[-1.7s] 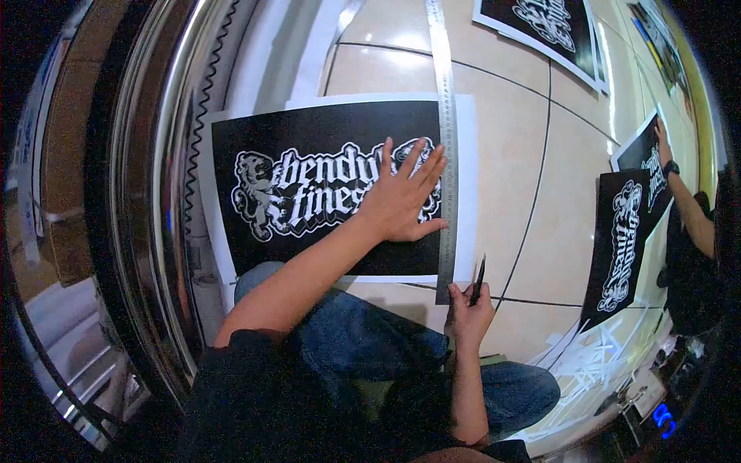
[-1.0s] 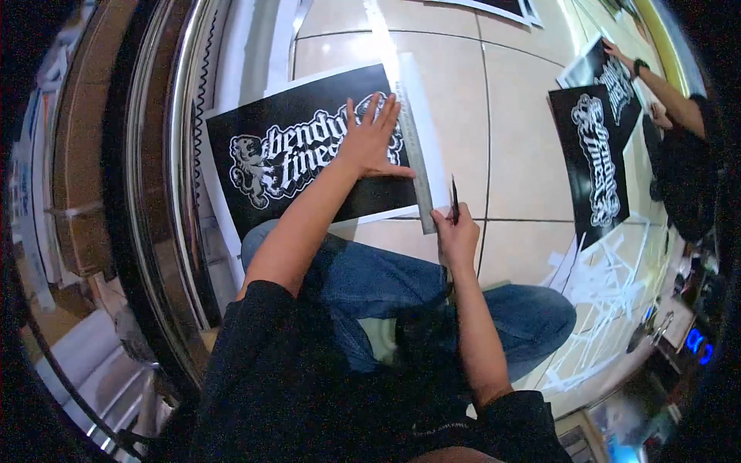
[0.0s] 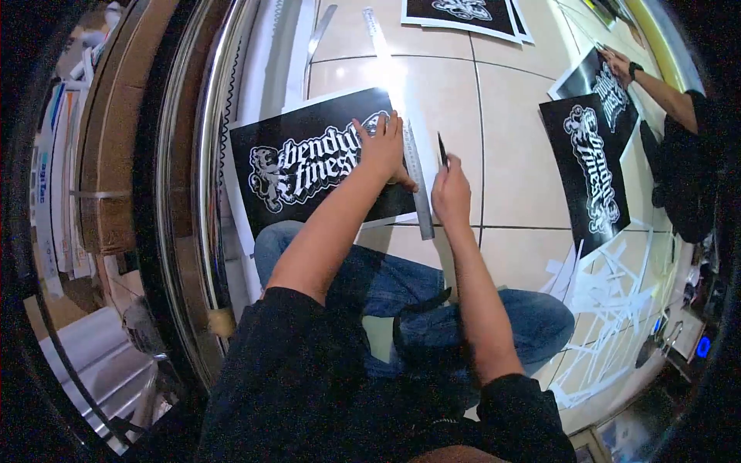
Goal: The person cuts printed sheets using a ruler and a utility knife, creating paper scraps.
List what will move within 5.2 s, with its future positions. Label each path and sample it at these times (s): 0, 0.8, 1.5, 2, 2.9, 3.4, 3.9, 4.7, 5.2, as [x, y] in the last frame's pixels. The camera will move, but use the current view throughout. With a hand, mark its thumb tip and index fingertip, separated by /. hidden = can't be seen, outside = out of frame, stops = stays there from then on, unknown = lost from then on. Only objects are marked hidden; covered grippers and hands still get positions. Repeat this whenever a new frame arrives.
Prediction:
slim black utility knife: [443, 153] [401, 89] [404, 97] [413, 130] [438, 236] [461, 181] [465, 161] [399, 87] [407, 115]
left hand: [412, 193]/[394, 119] [406, 189]/[400, 129] [408, 191]/[398, 125] [400, 160]/[397, 118] unknown
right hand: [442, 167]/[449, 155] [399, 101]/[409, 88] [397, 108]/[408, 99] [411, 146]/[420, 127] [435, 258]/[443, 230] [436, 194]/[468, 180] [461, 174]/[472, 151] [400, 104]/[403, 83] [406, 133]/[412, 109]

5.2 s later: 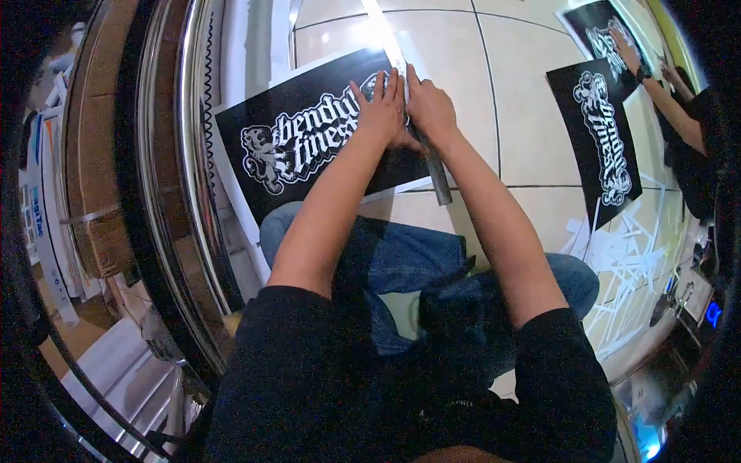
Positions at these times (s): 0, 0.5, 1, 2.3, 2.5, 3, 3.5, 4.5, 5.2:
black printed sheet with white lettering: [316, 133] [316, 133] [316, 133] [368, 115] [366, 110] [365, 108] [364, 105] [371, 108] [371, 108]
long steel ruler: [402, 72] [402, 72] [402, 72] [462, 85] [464, 86] [459, 79] [428, 74] [417, 87] [416, 101]
slim black utility knife: [409, 73] [448, 179] [455, 202] [502, 186] [522, 187] [505, 179] [466, 172] [472, 167] [469, 181]
left hand: [418, 150]/[400, 78] [421, 155]/[397, 77] [422, 156]/[397, 76] [471, 156]/[455, 101] [443, 140]/[394, 104] unknown
right hand: [410, 92]/[413, 66] [449, 203]/[449, 169] [454, 224]/[453, 191] [471, 196]/[507, 176] [495, 197]/[518, 190] [496, 190]/[497, 187] [461, 178]/[466, 171] [453, 177]/[472, 184] [450, 192]/[466, 199]

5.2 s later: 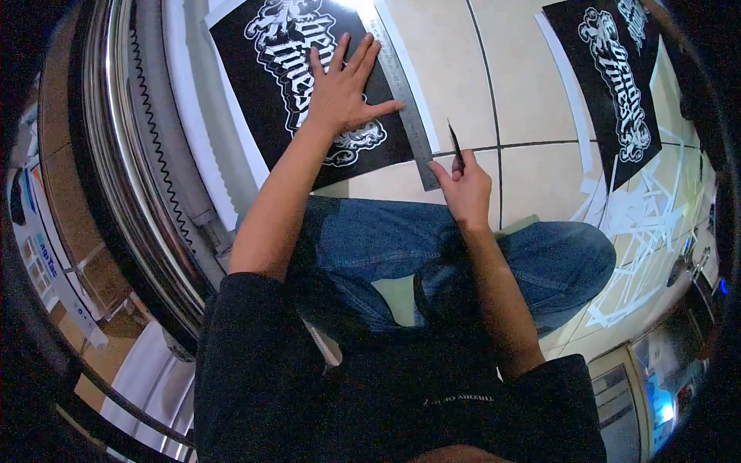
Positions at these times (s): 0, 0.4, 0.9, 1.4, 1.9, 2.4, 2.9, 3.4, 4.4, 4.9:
long steel ruler: [388, 56] [385, 53] [391, 65] [392, 74] [393, 77] [392, 76] [391, 72] [384, 52] [382, 37] [382, 39]
right hand: [434, 164]/[455, 170] [435, 156]/[453, 163] [437, 158]/[455, 166] [436, 158]/[455, 165] [435, 157]/[453, 164] [435, 159]/[454, 165] [432, 149]/[453, 158] stops

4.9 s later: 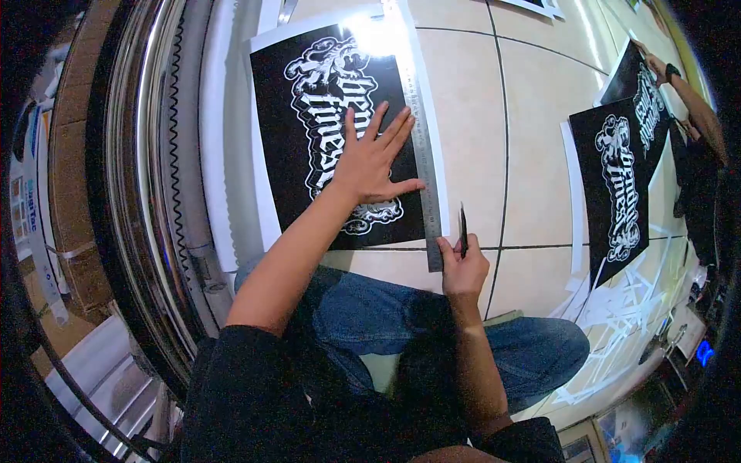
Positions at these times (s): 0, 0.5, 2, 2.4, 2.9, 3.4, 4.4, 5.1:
black printed sheet with white lettering: [343, 137] [343, 137] [343, 137] [343, 137] [343, 137] [343, 137] [343, 137] [348, 191]
long steel ruler: [416, 116] [415, 111] [415, 108] [415, 108] [415, 108] [415, 108] [415, 108] [396, 42]
slim black utility knife: [463, 231] [462, 232] [419, 91] [422, 96] [433, 161] [447, 255] [522, 220] [485, 218]
long narrow white paper strip: [431, 116] [431, 116] [431, 116] [431, 116] [431, 116] [431, 116] [466, 173] [444, 211]
right hand: [440, 240]/[457, 251] [442, 239]/[459, 251] [413, 113]/[425, 85] [413, 117]/[425, 87] [432, 185]/[437, 153] [443, 276]/[448, 242] [494, 230]/[532, 207] [456, 238]/[492, 204]

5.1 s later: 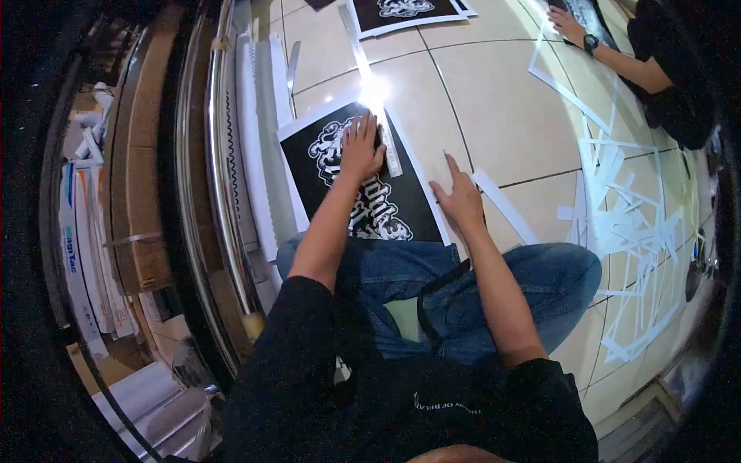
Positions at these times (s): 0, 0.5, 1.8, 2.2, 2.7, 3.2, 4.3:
long steel ruler: [369, 81] [380, 99] [383, 117] [385, 118] [383, 115] [379, 106] [376, 102]
slim black utility knife: [449, 164] [459, 157] [428, 126] stops
long narrow white paper strip: [419, 168] [421, 159] [402, 134] [403, 136] [399, 131] stops
left hand: [385, 146]/[373, 115] [397, 161]/[375, 114] [389, 140]/[374, 107] stops
right hand: [434, 184]/[450, 154] [443, 181]/[461, 146] [413, 153]/[428, 113] stops

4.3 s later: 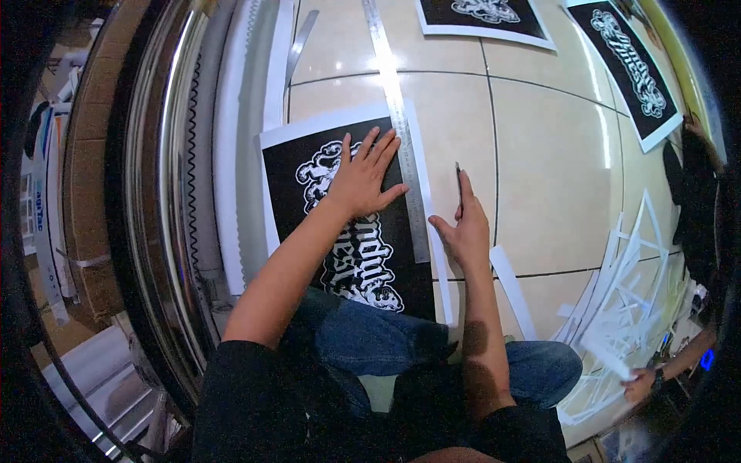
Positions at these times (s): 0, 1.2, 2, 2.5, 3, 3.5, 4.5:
black printed sheet with white lettering: [350, 220] [350, 220] [350, 220] [350, 220] [350, 220] [350, 220] [359, 201]
long steel ruler: [399, 122] [401, 120] [401, 120] [401, 120] [401, 120] [401, 120] [437, 131]
slim black utility knife: [460, 185] [402, 104] [404, 123] [419, 197] [434, 255] [555, 277] [515, 244]
long narrow white paper strip: [428, 206] [421, 265] [421, 265] [421, 265] [421, 265] [518, 324] [541, 312]
left hand: [405, 188]/[397, 136] [397, 182]/[389, 109] [390, 155]/[390, 106] [398, 189]/[389, 105] unknown
right hand: [434, 223]/[466, 170] [404, 125]/[406, 96] [407, 143]/[409, 113] [421, 223]/[424, 189] [438, 280]/[440, 244] [533, 277]/[568, 269] [497, 260]/[509, 254]

